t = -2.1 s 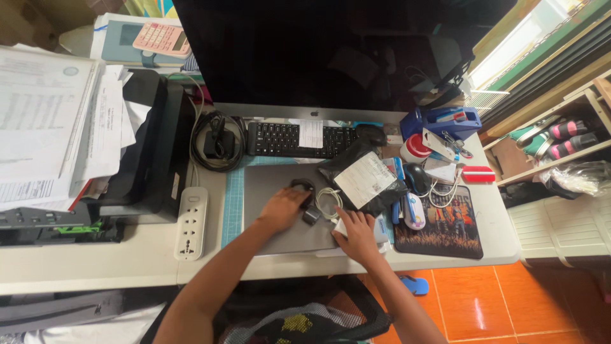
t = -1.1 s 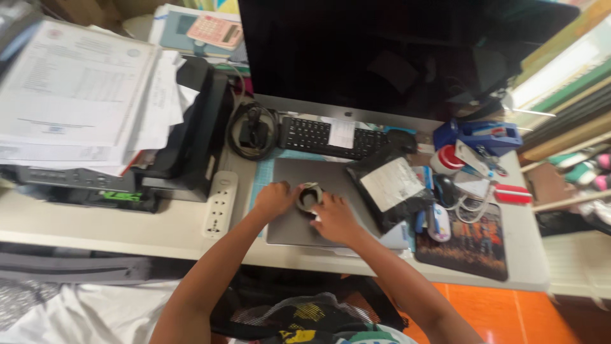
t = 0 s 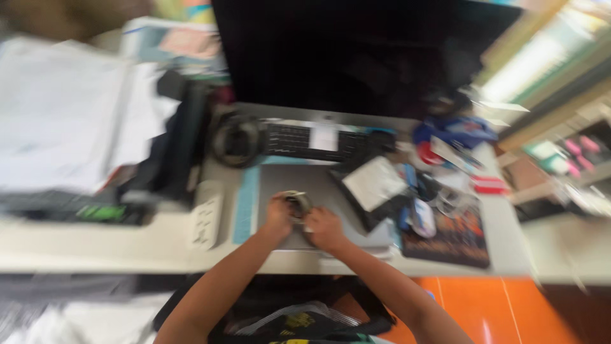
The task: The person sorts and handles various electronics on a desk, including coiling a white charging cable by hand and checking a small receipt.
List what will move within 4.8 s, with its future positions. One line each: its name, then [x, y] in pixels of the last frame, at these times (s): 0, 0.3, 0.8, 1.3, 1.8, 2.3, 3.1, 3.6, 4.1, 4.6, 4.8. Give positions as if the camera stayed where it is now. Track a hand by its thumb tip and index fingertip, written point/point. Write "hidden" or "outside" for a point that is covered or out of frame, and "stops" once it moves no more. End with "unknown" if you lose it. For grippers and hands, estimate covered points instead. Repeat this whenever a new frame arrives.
white charger with coiled cable: [297, 205] [274, 208] [196, 219] [154, 226] [148, 232] [165, 235] [151, 227] [133, 223] stops
black charger with coiled cable: [298, 210] [266, 216] [167, 231] [114, 233] [110, 221] [132, 211] stops
white power strip: [205, 215] [205, 215] [205, 215] [205, 215] [203, 207] [206, 208] [237, 199] stops
left hand: [282, 191]/[286, 193] [258, 198]/[260, 195] [172, 205]/[180, 202] [130, 220]/[140, 217] [121, 233]/[131, 228] [145, 233]/[151, 229] [158, 249]/[149, 237] [152, 236]/[157, 224] [233, 230]/[227, 218] [425, 294]/[423, 280] [460, 269]/[459, 264]
right hand: [306, 227]/[305, 220] [276, 233]/[277, 217] [211, 238]/[209, 217] [169, 253]/[172, 229] [192, 234]/[200, 206] [197, 222]/[214, 201] [179, 253]/[174, 228] [241, 279]/[249, 248] [363, 290]/[363, 263] [447, 250]/[454, 230] [458, 219]/[474, 201]

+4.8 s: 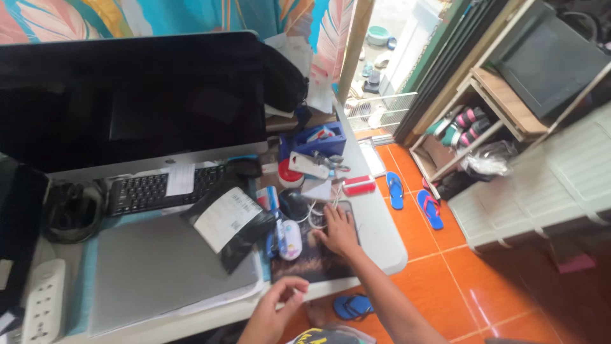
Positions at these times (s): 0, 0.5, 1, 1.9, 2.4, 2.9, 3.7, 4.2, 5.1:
white charging cable: [321, 210] [307, 205] [345, 156] [304, 201] [305, 202] [295, 222] [224, 220] [232, 221] [276, 224]
small white paper receipt: [317, 189] [323, 202] [349, 173] stops
black and blue computer mouse: [293, 204] [293, 204] [307, 202] [311, 184] stops
left hand: [297, 299]/[300, 291] [301, 218]/[296, 202] [313, 213]/[291, 191] [259, 172]/[268, 173] [249, 205]/[265, 203] [240, 204]/[241, 208] [173, 226]/[186, 208] [185, 232]/[194, 223] [267, 214]/[264, 213]
right hand: [316, 234]/[325, 210] [338, 215]/[337, 212] [392, 156]/[385, 156] [335, 193]/[338, 180] [320, 194]/[320, 191] [339, 225]/[333, 217] [342, 216]/[342, 216] [360, 183]/[358, 189] [347, 238]/[337, 234]

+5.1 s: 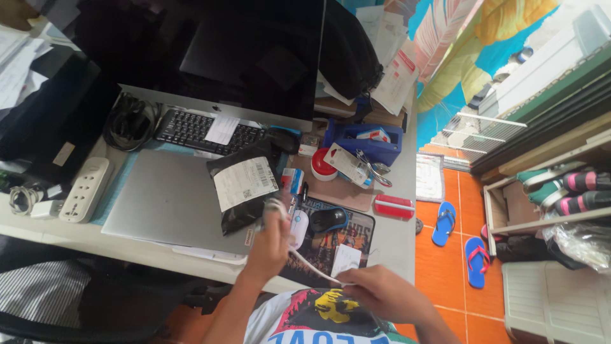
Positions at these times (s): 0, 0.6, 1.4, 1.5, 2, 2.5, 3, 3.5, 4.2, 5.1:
white charging cable: [284, 234] [258, 216] [300, 217] [310, 216] [336, 261] [334, 242] [342, 244] [339, 258] [302, 248] [163, 290]
left hand: [282, 219]/[282, 216] [253, 207]/[255, 200] [300, 213]/[304, 203] [314, 220]/[316, 212] [328, 232]/[338, 247] [336, 226]/[334, 235] [340, 218]/[341, 225] [337, 223]/[335, 235] [299, 248]/[299, 244] [127, 298]/[135, 267]
right hand: [349, 289]/[341, 278] [339, 299]/[332, 288] [331, 274]/[323, 258] [337, 271]/[328, 255] [339, 247]/[326, 226] [338, 245]/[335, 229] [348, 246]/[345, 225] [346, 248]/[338, 239] [312, 247]/[311, 237] [198, 268]/[199, 254]

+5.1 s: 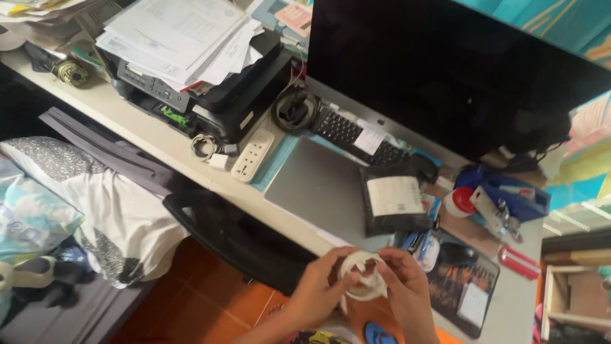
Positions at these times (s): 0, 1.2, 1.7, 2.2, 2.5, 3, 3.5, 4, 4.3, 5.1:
white charging cable: [362, 275] [369, 272] [446, 289] [487, 273] [467, 261] [474, 249] [478, 249] [469, 248] [475, 243] [501, 255]
red case with white stripe: [517, 263] [517, 263] [517, 263] [517, 263] [517, 263] [525, 265] [524, 267] [527, 262] [532, 262] [589, 268]
left hand: [358, 274]/[355, 248] [345, 291]/[361, 270] [448, 311]/[445, 290] [496, 269]/[487, 259] [465, 255]/[462, 246] [468, 245]/[466, 235] [475, 242]/[466, 232] [462, 240]/[455, 228] [464, 231]/[467, 226] [482, 242]/[482, 241]
right hand: [381, 265]/[379, 252] [383, 266]/[386, 264] [447, 280]/[449, 277] [490, 287]/[493, 285] [479, 273]/[480, 271] [502, 269]/[503, 262] [515, 282]/[524, 267] [500, 272]/[513, 259] [496, 263]/[499, 253] [520, 268]/[523, 248]

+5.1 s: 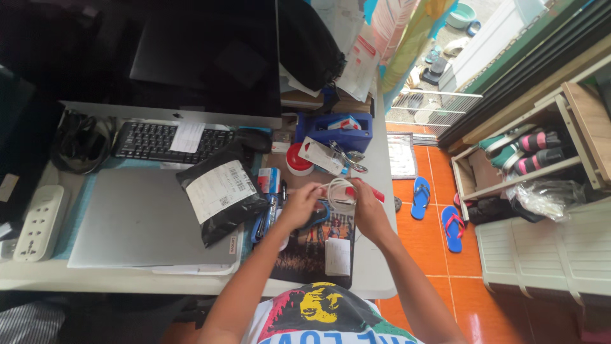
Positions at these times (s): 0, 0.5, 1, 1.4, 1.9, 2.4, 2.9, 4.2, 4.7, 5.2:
white charging cable: [340, 195] [339, 200] [334, 205] [329, 205] [325, 202] [339, 211] [336, 216] [350, 192] stops
black parcel with white label: [221, 192] [221, 192] [221, 192] [221, 192] [221, 192] [221, 192] [221, 192] [224, 180] [298, 209] [324, 194]
left hand: [321, 190]/[325, 187] [307, 194]/[312, 202] [324, 210]/[322, 209] [323, 206]/[311, 192] [320, 196]/[316, 189] [323, 226]/[317, 224] [324, 217]/[324, 221] [234, 202]/[202, 183] [276, 230]/[257, 185] [307, 209]/[273, 179]
right hand: [357, 200]/[351, 181] [352, 198]/[349, 188] [339, 214]/[336, 197] [343, 216]/[338, 199] [335, 215]/[334, 206] [347, 206]/[343, 201] [349, 214]/[345, 211] [347, 211]/[351, 202] [344, 206]/[331, 197] [345, 213]/[349, 201]

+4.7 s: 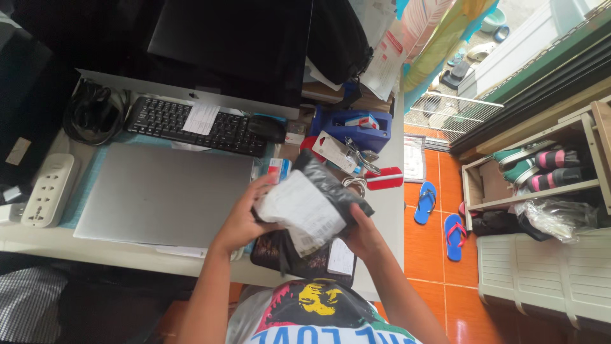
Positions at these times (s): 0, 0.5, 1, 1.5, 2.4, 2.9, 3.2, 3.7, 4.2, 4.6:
black parcel with white label: [307, 205] [337, 193] [327, 214] [366, 208] outside outside [453, 57] [419, 134] [406, 102] [378, 1]
black zippered pouch: [338, 40] [338, 40] [338, 40] [338, 40] [338, 40] [338, 40] [339, 20] outside outside outside
left hand: [284, 224]/[270, 176] [317, 206]/[286, 171] [271, 204]/[302, 198] [318, 168]/[355, 180] [288, 203]/[295, 204] [344, 147]/[345, 144] [368, 29]/[324, 48] outside outside [410, 200]/[410, 154]
right hand: [355, 208]/[343, 197] [355, 215]/[361, 203] [329, 260]/[341, 241] [395, 214]/[392, 203] [404, 2]/outside [446, 23]/[450, 13] [467, 85]/[468, 79] [432, 157]/[432, 149] [414, 120]/[411, 114] [388, 41]/[388, 34]

